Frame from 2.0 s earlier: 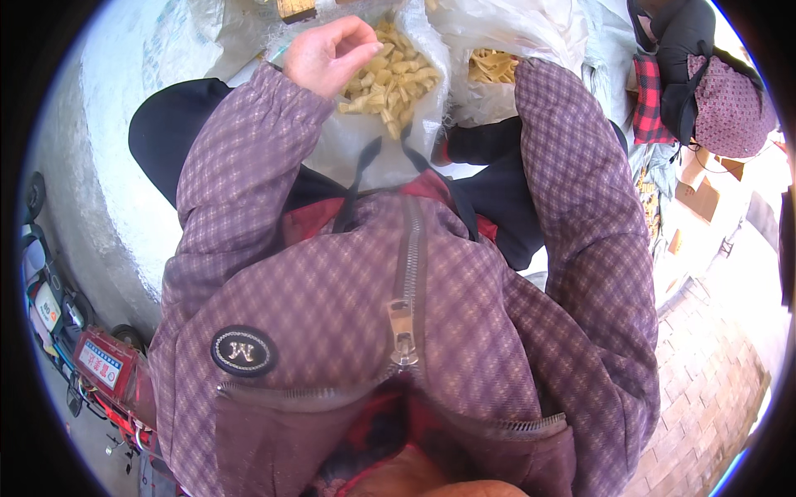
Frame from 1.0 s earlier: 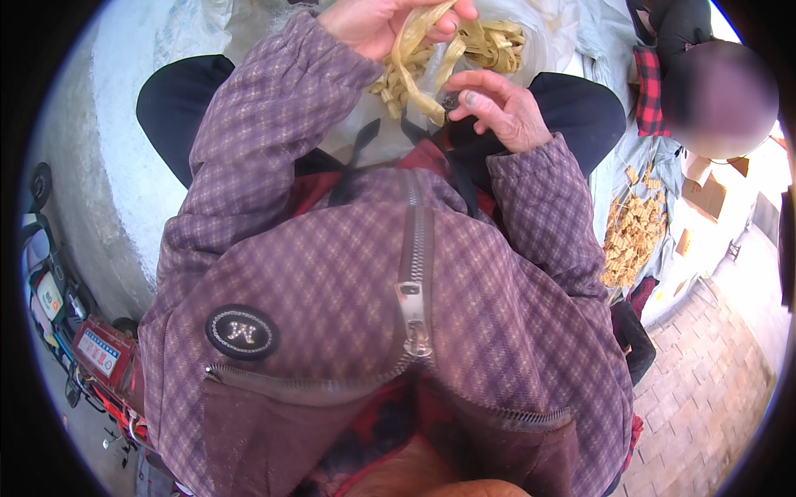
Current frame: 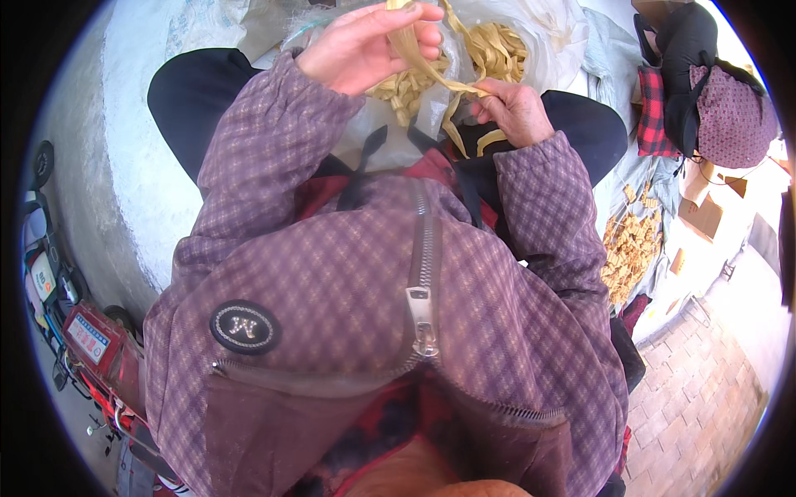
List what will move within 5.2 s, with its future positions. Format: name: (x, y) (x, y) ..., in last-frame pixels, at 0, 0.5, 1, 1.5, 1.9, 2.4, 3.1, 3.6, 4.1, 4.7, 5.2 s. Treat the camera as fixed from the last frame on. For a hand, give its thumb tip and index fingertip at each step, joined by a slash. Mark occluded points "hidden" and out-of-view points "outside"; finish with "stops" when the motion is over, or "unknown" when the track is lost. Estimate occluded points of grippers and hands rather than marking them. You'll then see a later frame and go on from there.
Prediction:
long yellow tofu skin strip: (438, 77) (370, 31) (393, 13) outside (492, 37) (459, 83) (432, 104) (439, 88) (442, 87) (443, 109) (438, 128)
left hand: outside/(435, 8) (185, 7)/outside (416, 24)/(430, 60) (524, 22)/(522, 2) (470, 37)/(494, 73) (452, 119)/(459, 124) (426, 93)/(441, 77) (424, 91)/(436, 77) (430, 95)/(424, 88) (404, 74)/(412, 88) (424, 112)/(421, 111)
right hand: (484, 107)/(472, 103) (525, 53)/(525, 49) (477, 4)/(458, 5) unknown

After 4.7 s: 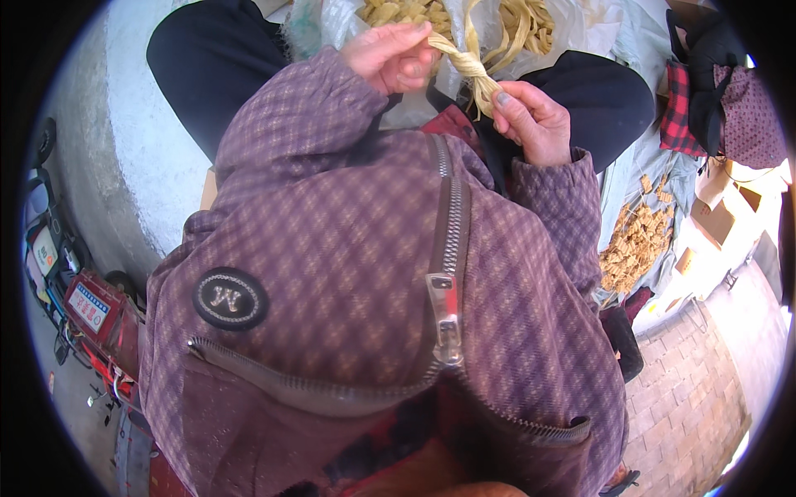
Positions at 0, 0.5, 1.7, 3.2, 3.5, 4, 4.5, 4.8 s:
long yellow tofu skin strip: (470, 67) (463, 87) outside (458, 33) (468, 28) (464, 30) (457, 51) (460, 81)
left hand: (428, 26)/(436, 42) (448, 69)/(445, 68) outside/(455, 0) (436, 24)/(450, 15) (446, 33)/(451, 19) (448, 12)/(435, 29) (464, 56)/(471, 40) (446, 57)/(444, 55)
right hand: (501, 95)/(487, 91) (483, 104)/(474, 105) outside (463, 47)/(454, 28) (459, 45)/(449, 30) (466, 53)/(465, 38) (478, 76)/(464, 81) (481, 95)/(467, 101)

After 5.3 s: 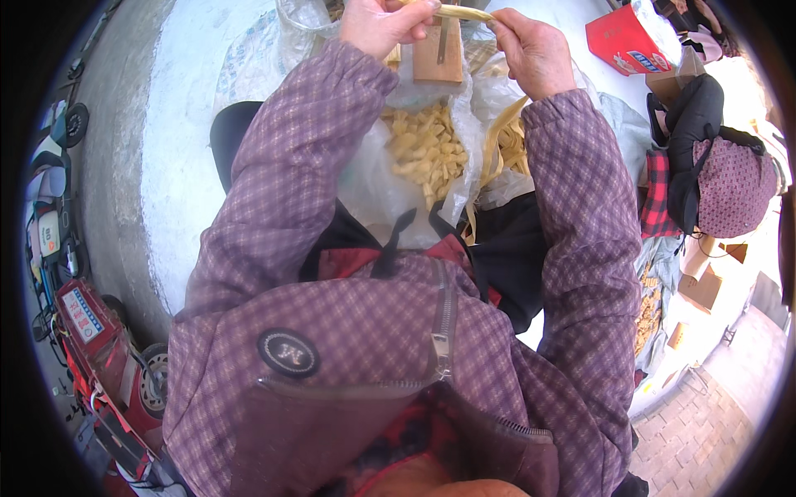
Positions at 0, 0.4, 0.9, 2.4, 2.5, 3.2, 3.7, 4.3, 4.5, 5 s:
long yellow tofu skin strip: (466, 14) (490, 122) (478, 184) (470, 186) (466, 188) (464, 215) (472, 134) (499, 137) (486, 137) (494, 197)
left hand: (432, 12)/(431, 10) (430, 90)/(424, 85) (475, 184)/(486, 184) (455, 189)/(457, 181) (464, 195)/(458, 190) (462, 200)/(465, 198) (447, 119)/(452, 113) (410, 69)/(407, 65) (439, 126)/(430, 102) (480, 181)/(488, 185)
right hand: (492, 33)/(490, 27) (488, 93)/(483, 84) (476, 207)/(458, 198) (475, 187)/(460, 180) (470, 192)/(459, 186) (470, 226)/(465, 215) (494, 152)/(490, 142) (494, 83)/(489, 79) (484, 125)/(474, 112) (494, 220)/(477, 211)

